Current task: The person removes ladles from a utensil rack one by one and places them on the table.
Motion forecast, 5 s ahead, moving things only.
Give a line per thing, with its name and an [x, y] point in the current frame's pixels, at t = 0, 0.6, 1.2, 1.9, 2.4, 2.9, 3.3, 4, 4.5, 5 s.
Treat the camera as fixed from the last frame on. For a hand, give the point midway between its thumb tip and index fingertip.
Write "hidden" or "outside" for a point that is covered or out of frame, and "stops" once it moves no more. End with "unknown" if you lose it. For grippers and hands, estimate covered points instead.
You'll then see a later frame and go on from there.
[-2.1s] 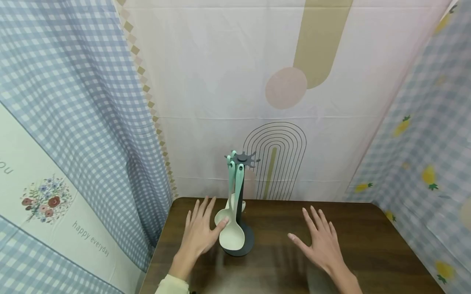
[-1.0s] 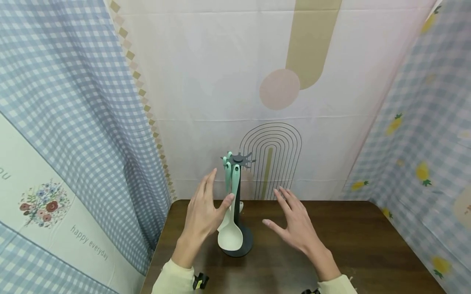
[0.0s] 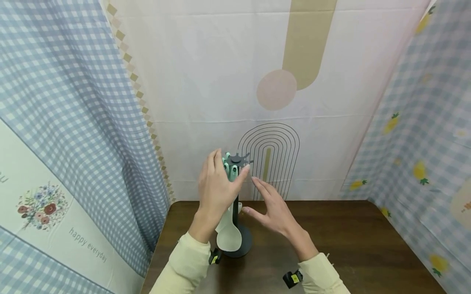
dark gray utensil rack: [235, 210] [236, 212] [235, 206] [233, 208] [233, 208] [234, 204] [234, 205] [231, 202] stops
right hand: [250, 194] [249, 193] [255, 191] [262, 186] [259, 186] [251, 186] [248, 182] [253, 181] [250, 175] [245, 170]

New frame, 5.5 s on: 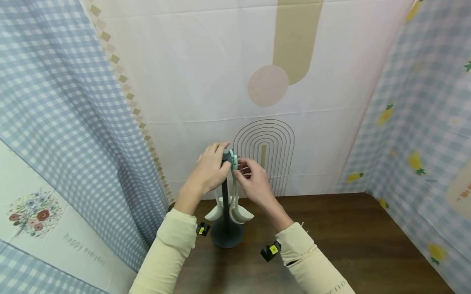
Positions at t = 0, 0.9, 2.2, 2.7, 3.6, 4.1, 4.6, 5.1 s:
white ladle with mint handle: [234, 191] [234, 192] [235, 201] [237, 201] [243, 197] [238, 199] [240, 201] [239, 208]
right hand: [237, 167] [235, 166] [237, 166] [238, 166] [242, 164] [241, 166] [242, 170] [243, 175]

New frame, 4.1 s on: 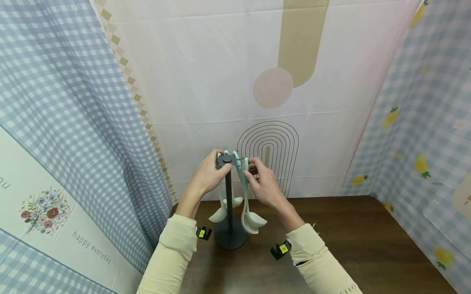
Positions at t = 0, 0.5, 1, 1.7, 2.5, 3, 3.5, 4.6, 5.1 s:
white ladle with mint handle: [246, 198] [247, 200] [246, 206] [253, 206] [266, 209] [274, 211] [278, 213] [296, 216] [302, 217]
right hand: [246, 167] [246, 170] [248, 176] [251, 176] [264, 177] [273, 178] [277, 179] [293, 181] [298, 182]

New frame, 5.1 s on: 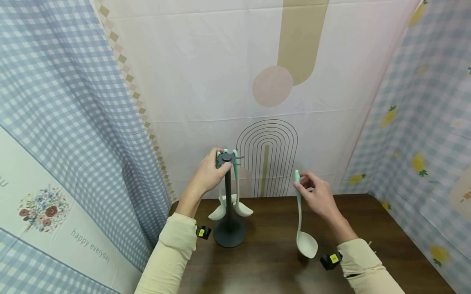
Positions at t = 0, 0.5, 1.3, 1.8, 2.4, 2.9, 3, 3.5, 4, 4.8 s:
white ladle with mint handle: [300, 216] [309, 220] [330, 234] [344, 242] [352, 248] [360, 254] [360, 255] [363, 258] [364, 261] [365, 264]
right hand: [297, 180] [305, 183] [324, 192] [333, 198] [341, 203] [347, 210] [347, 212] [349, 218] [350, 224] [351, 232]

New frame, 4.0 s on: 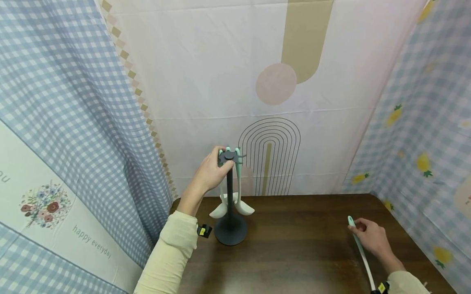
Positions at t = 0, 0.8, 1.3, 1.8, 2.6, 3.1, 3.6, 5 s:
right hand: [352, 224] [353, 232] [352, 236] [350, 238] [349, 241] [350, 242] [350, 241] [338, 224]

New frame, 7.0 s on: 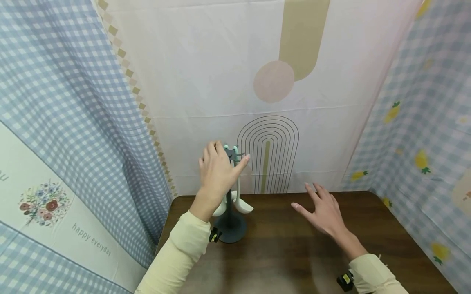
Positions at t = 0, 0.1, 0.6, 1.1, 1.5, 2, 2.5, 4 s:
left hand: [235, 149] [234, 149] [230, 150] [227, 151] [229, 152] [226, 155] stops
right hand: [302, 194] [299, 193] [285, 188] [273, 184] [265, 179] [259, 176] [253, 174] [234, 164]

